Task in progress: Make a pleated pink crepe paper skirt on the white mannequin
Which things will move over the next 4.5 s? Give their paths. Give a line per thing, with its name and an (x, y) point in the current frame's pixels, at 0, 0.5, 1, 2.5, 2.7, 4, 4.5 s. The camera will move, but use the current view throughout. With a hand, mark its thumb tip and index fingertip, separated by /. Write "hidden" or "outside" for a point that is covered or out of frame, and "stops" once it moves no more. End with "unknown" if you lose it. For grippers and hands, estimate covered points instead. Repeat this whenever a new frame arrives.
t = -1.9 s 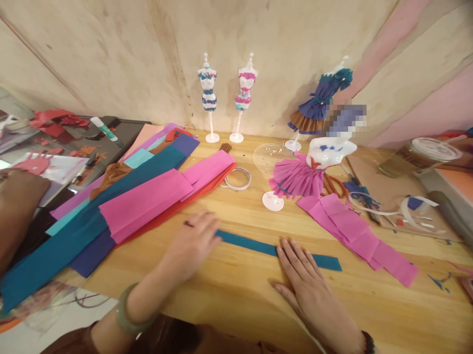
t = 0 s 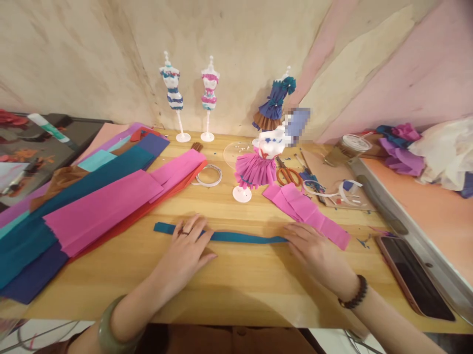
narrow teal crepe paper strip: (233, 237) (246, 236) (234, 229) (241, 227) (234, 229) (215, 216) (207, 207)
left hand: (214, 248)/(215, 233) (201, 236)/(198, 243) (178, 223)/(166, 229) (244, 260)/(239, 226) (218, 229)/(218, 223) (184, 169)/(190, 159) (227, 240)/(230, 235)
right hand: (293, 240)/(282, 239) (297, 240)/(297, 246) (290, 235)/(294, 238) (284, 234)/(285, 236) (287, 239)/(290, 245) (239, 244)/(241, 233) (249, 264)/(237, 250)

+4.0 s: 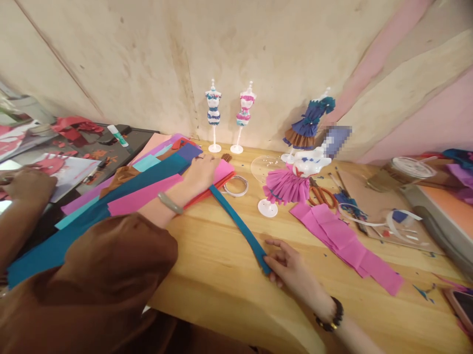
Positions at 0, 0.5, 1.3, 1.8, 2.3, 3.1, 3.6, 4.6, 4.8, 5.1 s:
narrow teal crepe paper strip: (240, 224) (233, 215) (238, 201) (239, 195) (236, 194) stops
left hand: (216, 177)/(222, 168) (250, 251)/(253, 246) (251, 238)/(253, 237) (250, 229)/(251, 230) (248, 228)/(249, 228) (248, 243)/(247, 249) stops
right hand: (263, 257)/(264, 246) (272, 281)/(259, 263) (262, 261)/(256, 264) (267, 252)/(259, 247) (257, 246)/(251, 248) (257, 244)/(253, 248) (258, 244)/(256, 251) stops

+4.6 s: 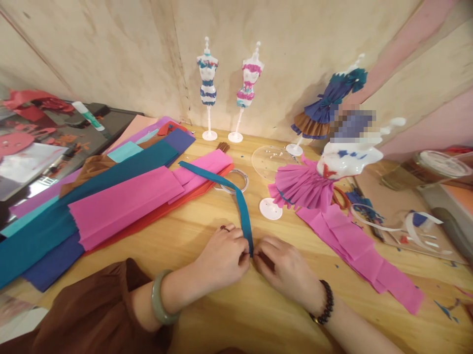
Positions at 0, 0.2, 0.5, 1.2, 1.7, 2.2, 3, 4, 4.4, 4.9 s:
left hand: (243, 254)/(244, 260) (244, 253)/(244, 260) (244, 253)/(244, 261) (243, 255)/(245, 260) (244, 255)/(245, 260) (244, 256)/(248, 253) (248, 250)/(243, 255) (252, 246)/(255, 252) (254, 244)/(254, 248) (249, 244)/(254, 247)
right hand: (260, 255)/(256, 261) (259, 255)/(256, 261) (260, 255)/(256, 262) (261, 254)/(257, 258) (262, 259)/(255, 263) (258, 261)/(254, 264) (261, 255)/(254, 258) (260, 249)/(256, 250) (262, 246)/(258, 248) (264, 250)/(257, 252)

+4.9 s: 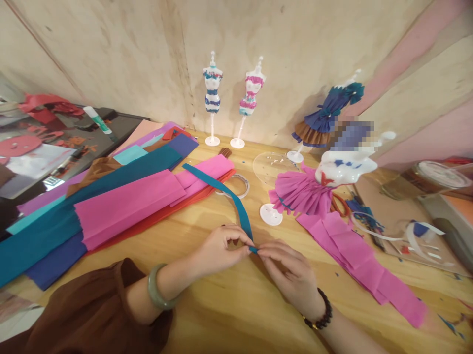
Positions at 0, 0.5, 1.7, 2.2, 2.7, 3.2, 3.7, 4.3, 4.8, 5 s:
narrow teal crepe paper strip: (234, 197) (233, 198) (234, 200) (232, 201) (230, 202) stops
left hand: (249, 249)/(254, 251) (255, 256)/(258, 253) (253, 247)/(255, 252) (254, 251)/(254, 248) (252, 251)/(254, 254) (249, 246)/(255, 247) (248, 245)/(254, 236) stops
right hand: (264, 255)/(257, 257) (267, 255)/(257, 256) (261, 252)/(257, 255) (262, 250)/(260, 257) (261, 250)/(257, 255) (262, 248)/(258, 241) (261, 251)/(257, 246) (262, 250)/(257, 250) stops

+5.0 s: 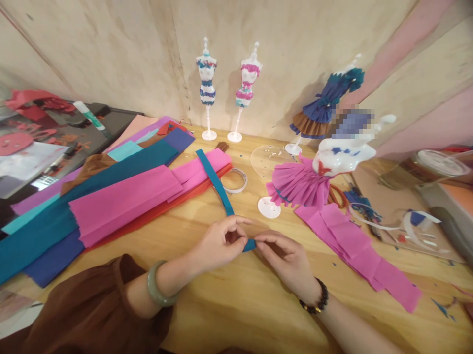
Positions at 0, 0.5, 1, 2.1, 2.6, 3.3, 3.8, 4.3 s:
left hand: (246, 242)/(252, 227) (247, 240)/(253, 226) (246, 241)/(252, 229) (249, 243)/(251, 247) stops

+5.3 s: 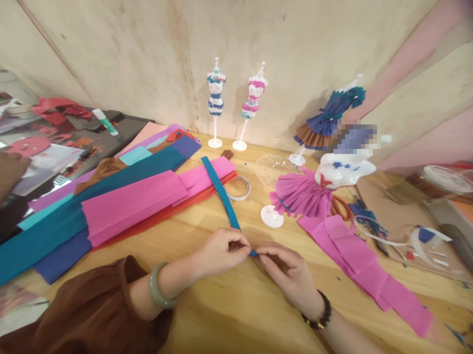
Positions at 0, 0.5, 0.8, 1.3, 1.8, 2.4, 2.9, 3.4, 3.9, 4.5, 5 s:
right hand: (261, 256)/(255, 255) (260, 253)/(258, 244) (260, 254)/(256, 246) (258, 254)/(250, 252) (259, 254)/(253, 253) stops

